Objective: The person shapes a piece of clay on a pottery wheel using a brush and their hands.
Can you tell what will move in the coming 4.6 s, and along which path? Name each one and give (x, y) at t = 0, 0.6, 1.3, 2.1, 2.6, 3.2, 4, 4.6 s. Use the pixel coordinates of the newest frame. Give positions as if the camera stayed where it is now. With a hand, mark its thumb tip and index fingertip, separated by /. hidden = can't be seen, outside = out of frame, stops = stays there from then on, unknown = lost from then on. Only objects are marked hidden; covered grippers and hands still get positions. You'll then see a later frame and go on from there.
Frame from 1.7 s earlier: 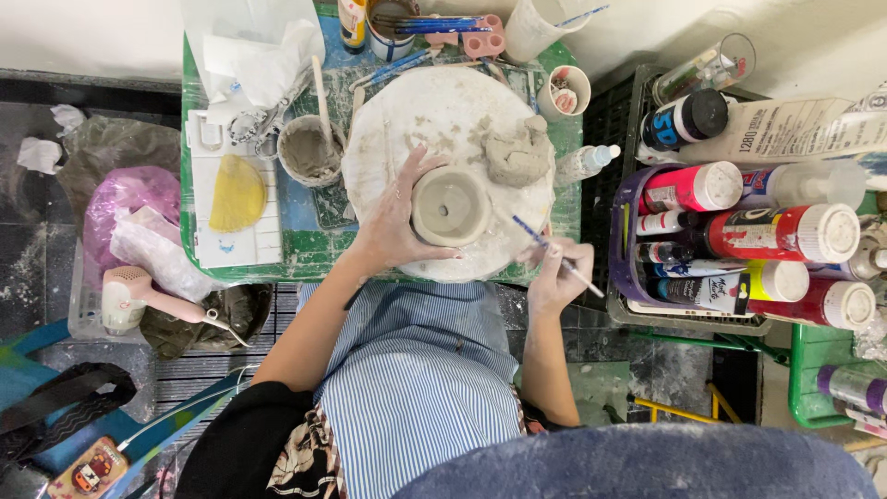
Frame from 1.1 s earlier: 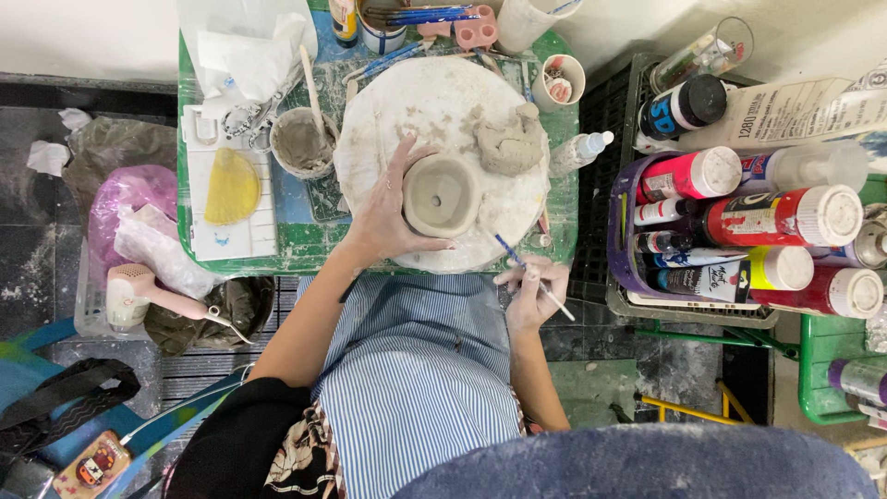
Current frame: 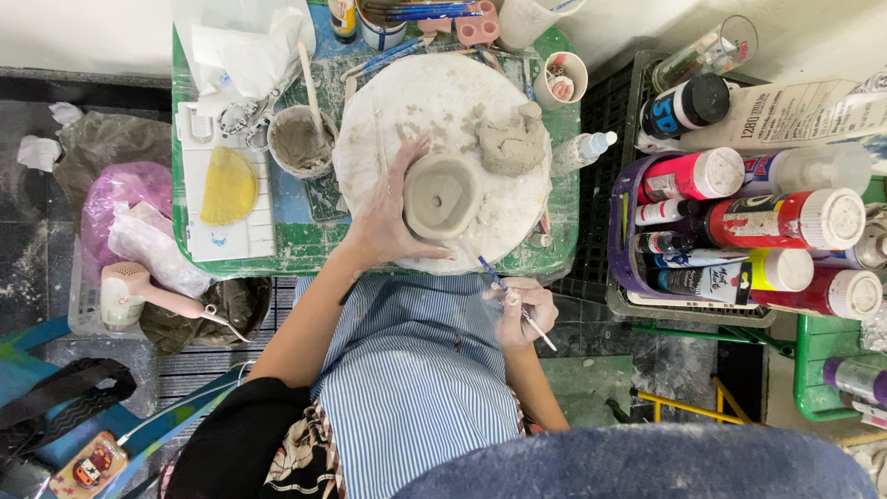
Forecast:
blue and white paintbrush: (509, 294) (504, 294) (505, 271) (554, 262) (571, 258) (514, 209) (493, 188) (543, 187)
right hand: (516, 292)/(518, 293) (508, 299)/(511, 299) (520, 269)/(520, 271) (566, 262)/(562, 264) (578, 252)/(574, 256) (536, 199)/(528, 204) (476, 211)/(479, 203) (503, 209)/(511, 203)

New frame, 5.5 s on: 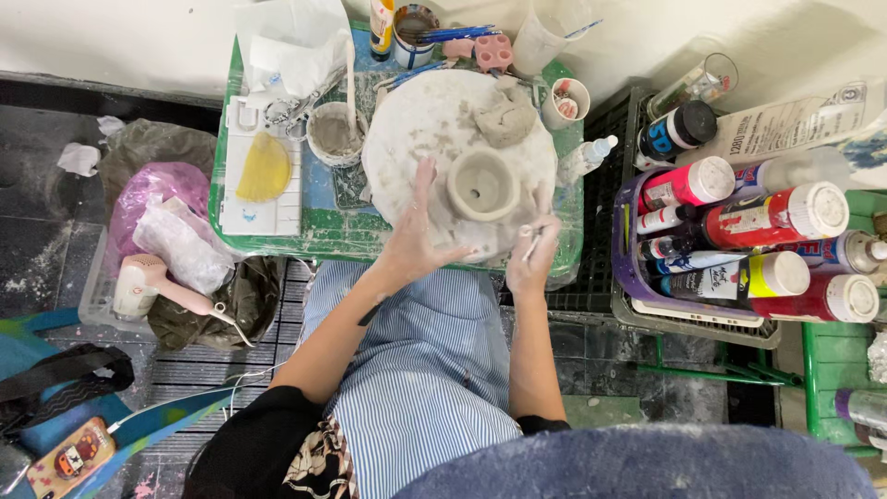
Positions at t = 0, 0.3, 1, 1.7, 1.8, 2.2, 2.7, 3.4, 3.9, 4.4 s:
small grey clay pot: (482, 186) (482, 186) (482, 186) (482, 186) (502, 176) (501, 177) stops
blue and white paintbrush: (535, 238) (544, 236) (561, 219) (542, 231) (556, 215) (553, 194) (590, 230) (553, 87) (539, 62) (537, 64)
rough lump of grey clay: (506, 119) (506, 119) (506, 119) (506, 119) (506, 119) (506, 119) (506, 119) (496, 92) (498, 77) (495, 86)
left hand: (473, 253)/(424, 162) (475, 251)/(432, 156) (484, 239)/(439, 146) (488, 231)/(445, 141) (488, 228)/(448, 125) (485, 226)/(463, 118) (431, 215)/(420, 169) (473, 94)/(474, 77) (480, 126)/(483, 92) (484, 128)/(485, 94)
right hand: (523, 228)/(526, 226) (530, 226)/(531, 225) (534, 228)/(533, 230) (503, 225)/(526, 225) (491, 226)/(533, 220) (484, 218)/(533, 202) (536, 236)/(564, 248) (514, 122)/(529, 101) (506, 116)/(519, 80) (507, 123)/(513, 94)

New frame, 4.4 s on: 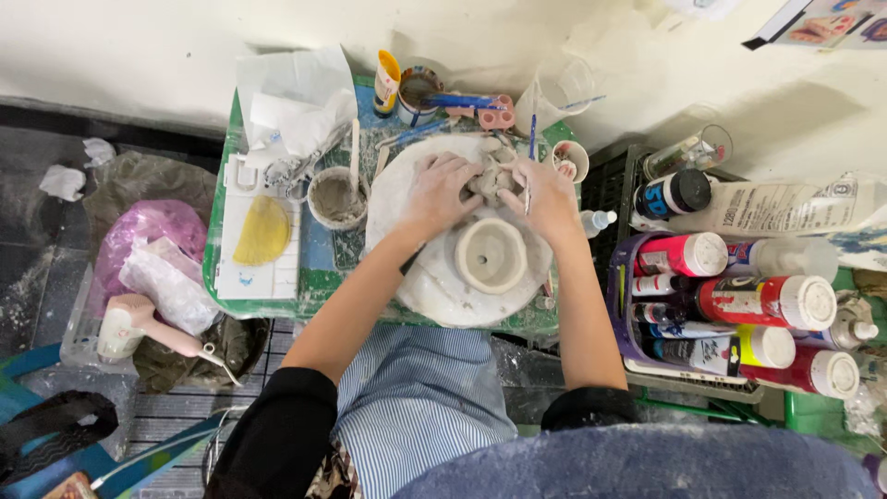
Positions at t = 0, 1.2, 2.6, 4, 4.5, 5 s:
blue and white paintbrush: (532, 147) (438, 275) (467, 185) stops
left hand: (479, 200)/(481, 168) (434, 280)/(439, 261) (470, 216)/(486, 180) (451, 233)/(480, 183) (474, 277)/(471, 191) (485, 301)/(442, 203)
right hand: (501, 196)/(508, 169) (412, 315)/(403, 303) (508, 224)/(522, 200) (495, 243)/(505, 189) (550, 235)/(564, 203) (544, 254)/(541, 219)

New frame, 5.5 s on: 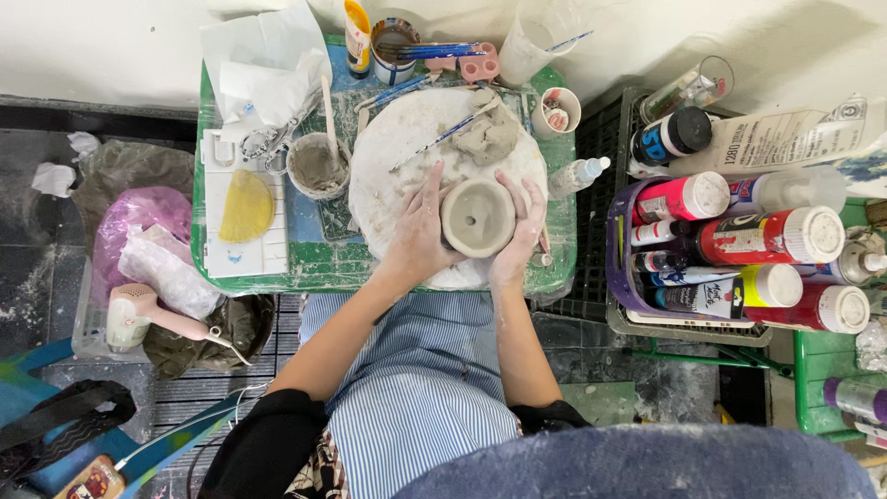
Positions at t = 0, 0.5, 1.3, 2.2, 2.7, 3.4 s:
small grey clay pot: (478, 218) (472, 238) (464, 220) (418, 209) (418, 215) (423, 220)
left hand: (477, 254)/(431, 161) (479, 261)/(418, 179) (475, 276)/(425, 153) (393, 237)/(422, 151) (397, 246)/(421, 153) (425, 262)/(400, 154)
right hand: (533, 218)/(528, 179) (560, 255)/(558, 202) (535, 212)/(482, 192) (443, 264)/(470, 212) (439, 270)/(477, 204) (444, 271)/(474, 206)

